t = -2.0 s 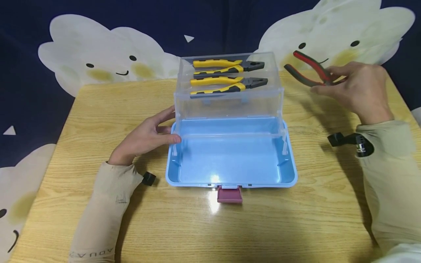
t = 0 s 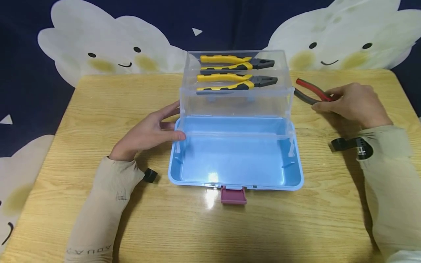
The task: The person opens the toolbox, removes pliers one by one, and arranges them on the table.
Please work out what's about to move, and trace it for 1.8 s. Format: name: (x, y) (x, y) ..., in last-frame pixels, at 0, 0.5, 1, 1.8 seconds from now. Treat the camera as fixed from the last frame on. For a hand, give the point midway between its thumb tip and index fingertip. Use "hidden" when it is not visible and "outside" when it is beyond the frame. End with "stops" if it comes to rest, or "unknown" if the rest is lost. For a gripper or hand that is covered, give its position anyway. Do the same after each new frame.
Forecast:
right hand: (323, 101) (325, 81) (318, 59) (264, 68)

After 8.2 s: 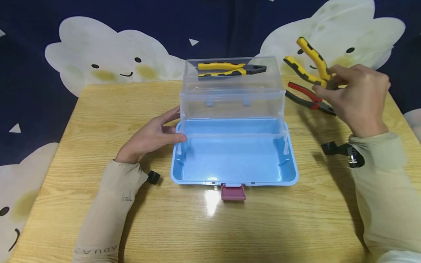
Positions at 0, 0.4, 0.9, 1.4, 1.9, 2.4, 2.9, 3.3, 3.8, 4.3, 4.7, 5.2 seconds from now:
yellow and black pliers: (320, 75) (327, 78) (330, 82) (333, 85) (336, 88) (336, 90) (333, 92) (334, 93) (334, 94) (335, 94) (311, 88) (311, 88)
right hand: (325, 80) (328, 81) (332, 87) (335, 91) (337, 95) (339, 97) (340, 99) (340, 100) (340, 100) (340, 101) (341, 96) (335, 89)

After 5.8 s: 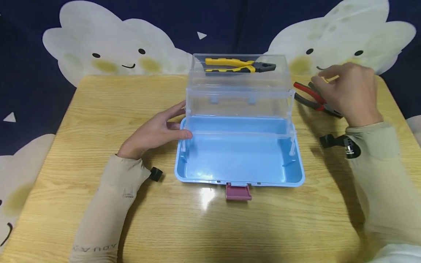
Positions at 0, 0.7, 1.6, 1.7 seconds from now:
right hand: (321, 76) (294, 60) (268, 64) (267, 65)

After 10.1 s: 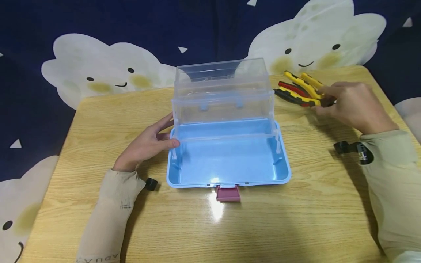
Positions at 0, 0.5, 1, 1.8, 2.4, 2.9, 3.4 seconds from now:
yellow and black pliers: (309, 96) (306, 103) (304, 109) stops
right hand: (319, 102) (312, 109) (309, 113) (310, 115) stops

